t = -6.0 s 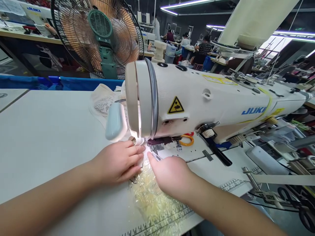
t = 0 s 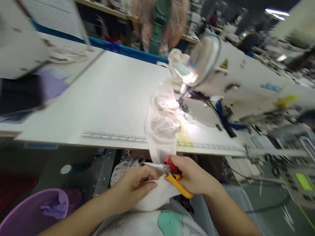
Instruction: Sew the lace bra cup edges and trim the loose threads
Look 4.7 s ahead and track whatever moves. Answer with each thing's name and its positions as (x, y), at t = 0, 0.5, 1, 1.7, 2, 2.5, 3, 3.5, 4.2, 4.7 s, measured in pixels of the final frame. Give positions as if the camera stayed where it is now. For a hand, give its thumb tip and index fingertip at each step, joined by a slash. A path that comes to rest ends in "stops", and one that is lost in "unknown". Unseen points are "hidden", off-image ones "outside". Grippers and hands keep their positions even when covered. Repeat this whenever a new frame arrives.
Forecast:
scissors with red and orange handles: (168, 172) (183, 162) (178, 166) (178, 168) (217, 182) (186, 197) (186, 191) (188, 190) (215, 177) (178, 189)
pale pink lace bra: (145, 190) (175, 192) (176, 194) (178, 198) (172, 193) (169, 195) (163, 187) (158, 179) (162, 182) (164, 184)
left hand: (155, 184)/(158, 186) (171, 182)/(164, 184) (176, 182)/(166, 182) (183, 181)/(176, 188) (175, 178)/(167, 185) (174, 178)/(166, 186) unknown
right hand: (165, 185)/(173, 179) (182, 176)/(192, 168) (181, 179)/(186, 169) (182, 184)/(188, 171) (214, 205)/(203, 186) (186, 218)/(192, 208) (181, 208)/(191, 204) (184, 198)/(196, 197) (205, 176)/(205, 177) (180, 192)/(183, 193)

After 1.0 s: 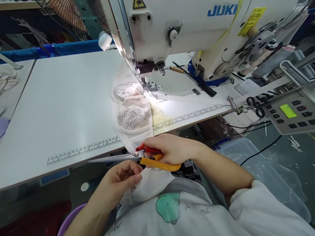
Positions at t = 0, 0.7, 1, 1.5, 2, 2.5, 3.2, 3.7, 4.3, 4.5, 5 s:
scissors with red and orange handles: (140, 158) (142, 160) (180, 159) (166, 179) (164, 174) (162, 174) (190, 149) (156, 176) (171, 180) (173, 177) (180, 159)
pale pink lace bra: (148, 185) (150, 188) (144, 185) (142, 188) (135, 183) (129, 177) (141, 175) (143, 177) (132, 187) (131, 186) (147, 184)
left hand: (142, 175)/(137, 177) (150, 170)/(150, 178) (144, 169)/(140, 179) (145, 170)/(141, 179) unknown
right hand: (147, 170)/(152, 156) (151, 173)/(152, 158) (168, 189)/(172, 166) (164, 201)/(175, 186) (157, 195)/(174, 182) (158, 184)/(169, 178) (180, 152)/(181, 153) (159, 178)/(161, 178) (163, 178)/(162, 181) (163, 182)/(164, 183) (161, 170)/(163, 163)

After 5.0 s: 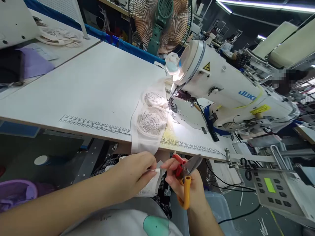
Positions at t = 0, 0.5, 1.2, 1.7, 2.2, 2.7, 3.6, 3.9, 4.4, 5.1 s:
scissors with red and orange handles: (186, 176) (184, 163) (167, 180) (166, 179) (162, 180) (174, 139) (100, 105) stops
pale pink lace bra: (149, 184) (147, 190) (130, 186) (129, 183) (125, 182) (96, 198) outside outside outside hidden
pale pink lace bra: (152, 113) (152, 113) (152, 113) (152, 113) (152, 113) (153, 118) (111, 88) stops
left hand: (151, 169)/(149, 176) (164, 172)/(156, 176) (154, 170)/(146, 171) (153, 168)/(146, 168) (150, 167)/(144, 168) (115, 187)/(112, 186) outside outside outside outside
right hand: (165, 178)/(169, 173) (165, 167)/(170, 164) (168, 208)/(168, 192) (166, 204)/(164, 195) (156, 195)/(164, 194) (163, 144)/(172, 147) (93, 108)/(105, 109) (90, 108)/(105, 109) (91, 109)/(104, 109) (83, 112)/(97, 110)

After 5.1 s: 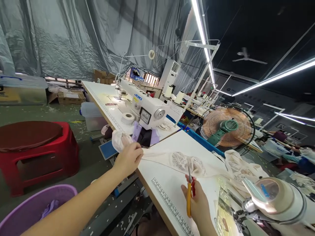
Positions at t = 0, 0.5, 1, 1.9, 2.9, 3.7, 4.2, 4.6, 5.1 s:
scissors with red and orange handles: (190, 184) outside outside outside outside outside outside outside outside
pale pink lace bra: (122, 142) outside (217, 226) (207, 200) (208, 204) (207, 200) (216, 204) (219, 206) (220, 208)
left hand: (141, 152)/(142, 157) (211, 198)/(200, 201) (249, 192)/(236, 188) (202, 235)/(203, 227) (203, 235)/(206, 234) (196, 229)/(203, 228) (207, 235)/(206, 228) (205, 235)/(206, 225) (203, 230)/(203, 223)
right hand: (181, 184)/(183, 183) outside outside outside outside outside outside outside outside

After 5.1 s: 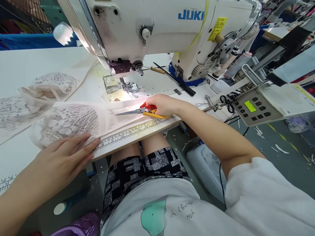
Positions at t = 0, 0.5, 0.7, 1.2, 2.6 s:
scissors with red and orange handles: (145, 111) (144, 112) (149, 114) (147, 113) (106, 170)
pale pink lace bra: (76, 122) (69, 125) (74, 127) (75, 126) (68, 132)
left hand: (88, 154)/(97, 141) (91, 157)/(97, 142) (93, 162)/(97, 145) (90, 161)/(97, 146) (90, 170)/(93, 150)
right hand: (150, 116)/(153, 112) (151, 118)/(152, 115) (151, 119)/(152, 117) (149, 120)/(150, 117) (113, 161)/(104, 165)

